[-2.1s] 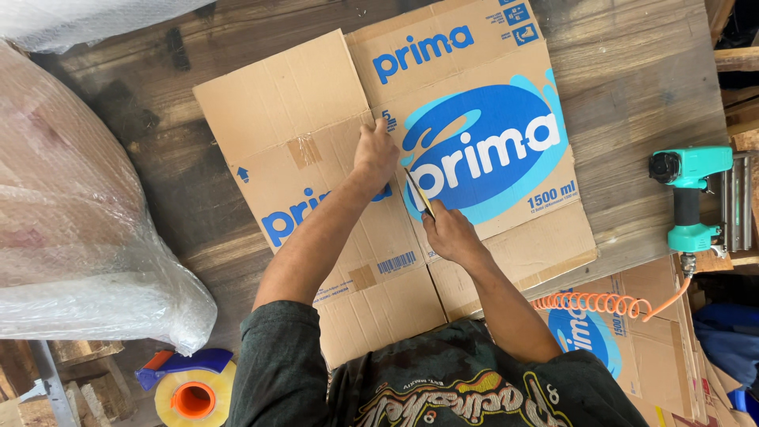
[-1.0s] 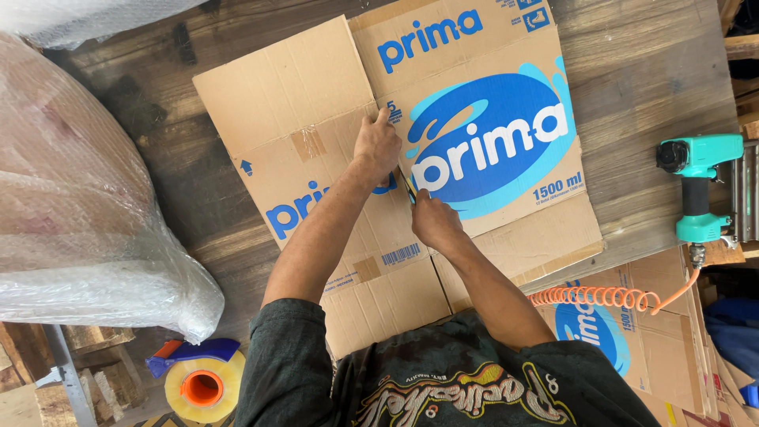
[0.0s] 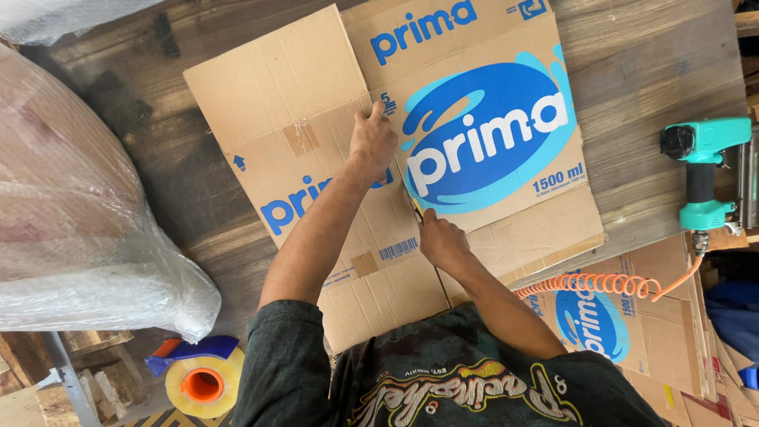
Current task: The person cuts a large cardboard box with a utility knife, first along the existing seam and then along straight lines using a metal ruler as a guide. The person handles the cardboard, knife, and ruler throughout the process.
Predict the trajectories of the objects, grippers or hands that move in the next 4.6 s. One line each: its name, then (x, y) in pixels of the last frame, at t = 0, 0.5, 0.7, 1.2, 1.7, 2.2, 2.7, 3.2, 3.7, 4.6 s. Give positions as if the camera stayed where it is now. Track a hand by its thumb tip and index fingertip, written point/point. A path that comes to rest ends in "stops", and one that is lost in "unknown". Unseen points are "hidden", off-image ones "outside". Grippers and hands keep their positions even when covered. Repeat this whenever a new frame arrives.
yellow utility knife: (417, 212) (417, 201) (420, 214) (423, 225) (426, 234) (421, 229) (417, 225) (419, 228) (426, 244) (426, 241)
left hand: (380, 162)/(380, 146) (389, 175)/(389, 163) (390, 189)/(390, 162) (393, 191)/(396, 181) (400, 213)/(399, 179) (397, 196)/(396, 190) (393, 189)/(394, 187) (393, 193)/(394, 185) (397, 215)/(396, 191) (402, 200)/(402, 194)
right hand: (422, 226)/(430, 227) (419, 219)/(428, 214) (423, 232)/(432, 231) (425, 240)/(433, 239) (432, 250)/(439, 250) (419, 254)/(429, 241) (418, 243)/(423, 235) (420, 243)/(428, 236) (432, 262)/(437, 257) (433, 256)/(436, 251)

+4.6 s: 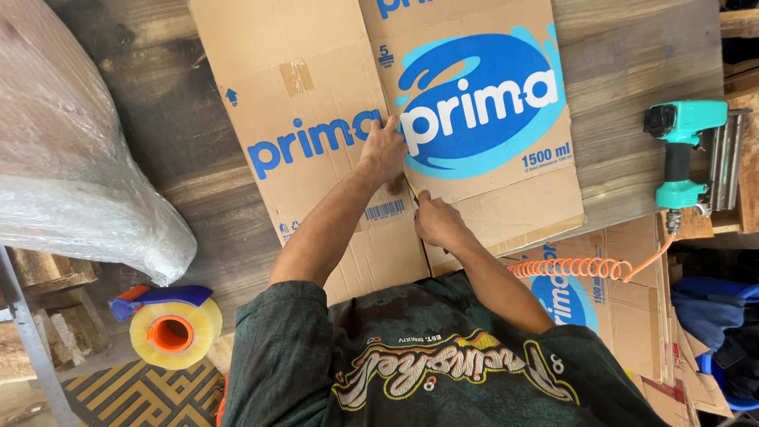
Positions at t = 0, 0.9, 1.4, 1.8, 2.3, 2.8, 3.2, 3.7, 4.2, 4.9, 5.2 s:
yellow utility knife: (415, 197) (412, 195) (416, 212) (414, 202) (418, 218) (417, 214) (421, 231) (419, 223) (420, 233) (416, 235) (420, 247)
left hand: (392, 157)/(393, 152) (391, 169)/(392, 155) (388, 179)/(389, 160) (393, 182)/(394, 167) (397, 198)/(396, 170) (396, 195)/(396, 176) (396, 203)/(397, 177) (398, 205)/(399, 178) (392, 204)/(392, 178) (391, 211)/(390, 178) (393, 211)/(392, 177)
right hand: (421, 211)/(424, 208) (421, 216)/(423, 205) (424, 232)/(425, 226) (420, 222)/(424, 213) (426, 237)/(427, 232) (424, 234)/(425, 230) (429, 247)/(431, 245) (428, 245)/(427, 238) (428, 256)/(427, 252) (423, 254)/(425, 246) (423, 263)/(428, 259)

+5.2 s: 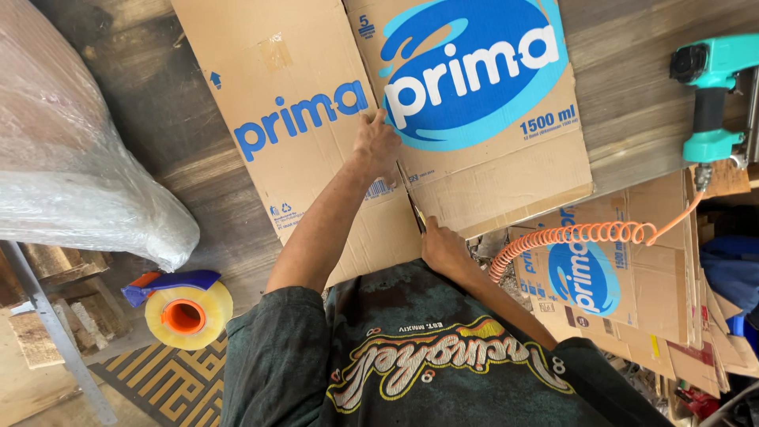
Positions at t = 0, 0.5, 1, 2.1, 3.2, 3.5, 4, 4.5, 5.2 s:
large Prima cardboard box: (379, 81) (380, 89) (387, 90) (459, 61) (410, 76) (397, 75) (374, 85) (390, 70) (455, 39)
yellow utility knife: (422, 219) (433, 200) (425, 191) (452, 138) (342, 196) (366, 177) (463, 147) (504, 148) (605, 192)
left hand: (391, 184)/(389, 148) (418, 183)/(398, 164) (403, 180)/(393, 136) (357, 198)/(325, 146) (241, 247)/(214, 244) (267, 215)/(220, 215) (427, 167)/(413, 132) (464, 111)/(458, 90) (503, 50)/(496, 44)
right hand: (425, 236)/(431, 232) (422, 225)/(436, 213) (428, 212)/(435, 204) (452, 149)/(459, 150) (346, 208)/(351, 203) (367, 191)/(371, 188) (457, 158)/(465, 154) (507, 162)/(509, 157) (600, 186)/(591, 187)

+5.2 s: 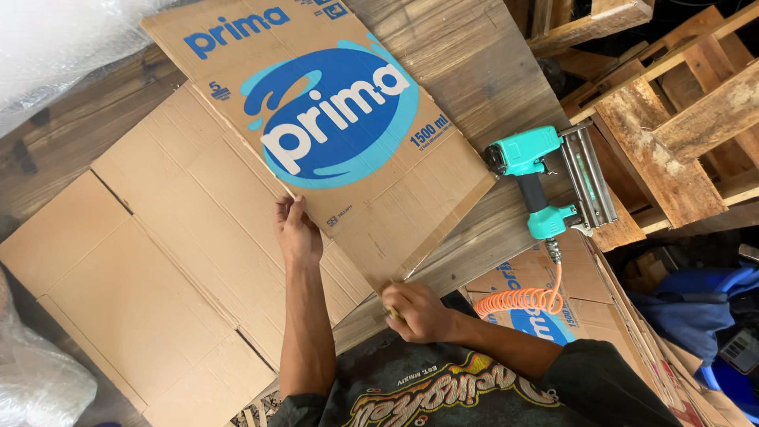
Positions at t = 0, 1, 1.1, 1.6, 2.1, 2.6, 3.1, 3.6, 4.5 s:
large Prima cardboard box: (243, 208) (286, 172) (302, 162) (316, 173) (315, 169) (310, 166) (317, 168) (311, 169) (322, 164)
yellow utility knife: (394, 312) (492, 157) (502, 129) (522, 92) (528, 116) (497, 153) (416, 225) (447, 222) (447, 215)
left hand: (301, 198)/(293, 196) (443, 167)/(424, 127) (431, 194)/(410, 157) (397, 231)/(374, 201) (406, 282)/(377, 231) (404, 277)/(373, 235) (404, 277)/(363, 235) (401, 280)/(365, 235) (383, 239)/(388, 218)
right hand: (384, 309)/(383, 308) (477, 154)/(483, 137) (488, 124)/(497, 112) (509, 104)/(524, 97) (517, 116)/(533, 109) (482, 156)/(490, 148) (413, 232)/(419, 230) (435, 219)/(432, 217) (433, 219)/(430, 221)

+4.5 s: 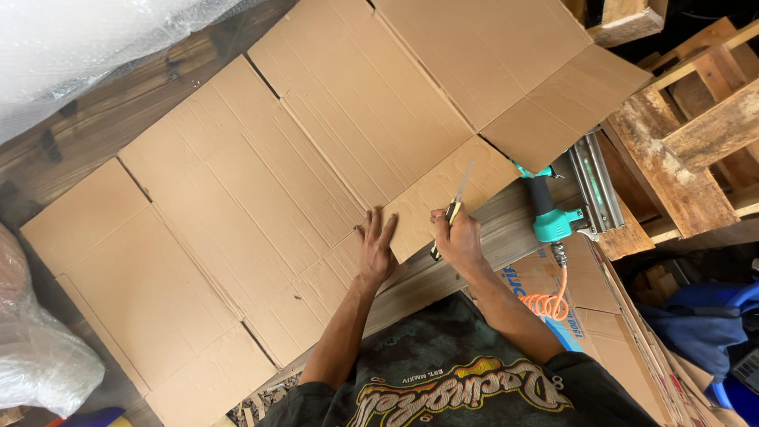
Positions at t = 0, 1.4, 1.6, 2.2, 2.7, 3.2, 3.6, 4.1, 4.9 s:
large Prima cardboard box: (332, 154) (327, 157) (317, 169) (325, 170) stops
yellow utility knife: (453, 211) (264, 279) (219, 299) (53, 422) outside outside outside outside outside
left hand: (389, 234)/(395, 214) (273, 314)/(242, 299) (233, 337)/(201, 326) outside outside outside outside outside outside
right hand: (439, 214)/(436, 216) (266, 277)/(282, 296) (224, 304)/(235, 314) outside outside outside outside outside outside

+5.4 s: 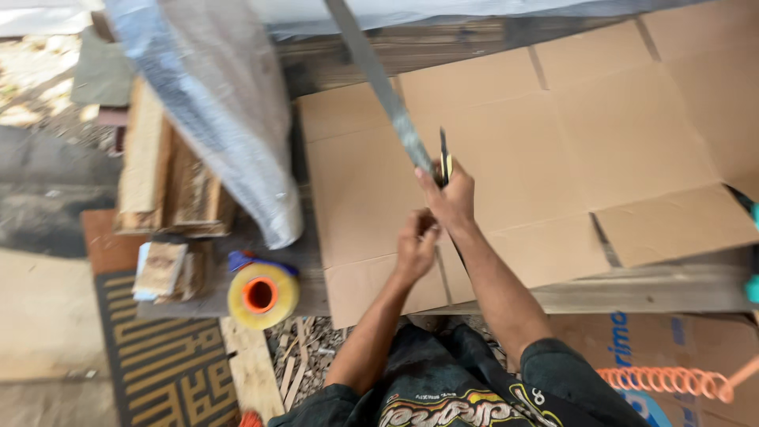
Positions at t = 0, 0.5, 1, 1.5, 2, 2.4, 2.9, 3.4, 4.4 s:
yellow utility knife: (445, 166) (522, 280) (518, 271) (509, 266) (505, 268) (515, 268) (534, 276) (527, 280) (514, 275)
long metal ruler: (403, 125) (464, 195) (490, 213) (482, 198) (479, 191) (483, 205) (497, 237) (496, 242) (490, 236)
left hand: (434, 226)/(432, 214) (479, 243)/(475, 237) (494, 253)/(485, 252) (494, 245)/(476, 238) (498, 249)/(481, 217) (497, 250)/(481, 222) (509, 302)/(493, 256) (505, 311)/(491, 257) (498, 305)/(488, 260)
right hand: (417, 169)/(431, 167) (507, 280)/(519, 290) (511, 276)/(516, 277) (497, 274)/(507, 277) (493, 279)/(502, 277) (499, 277)/(505, 272) (520, 284)/(522, 277) (512, 294)/(517, 280) (500, 292)/(514, 278)

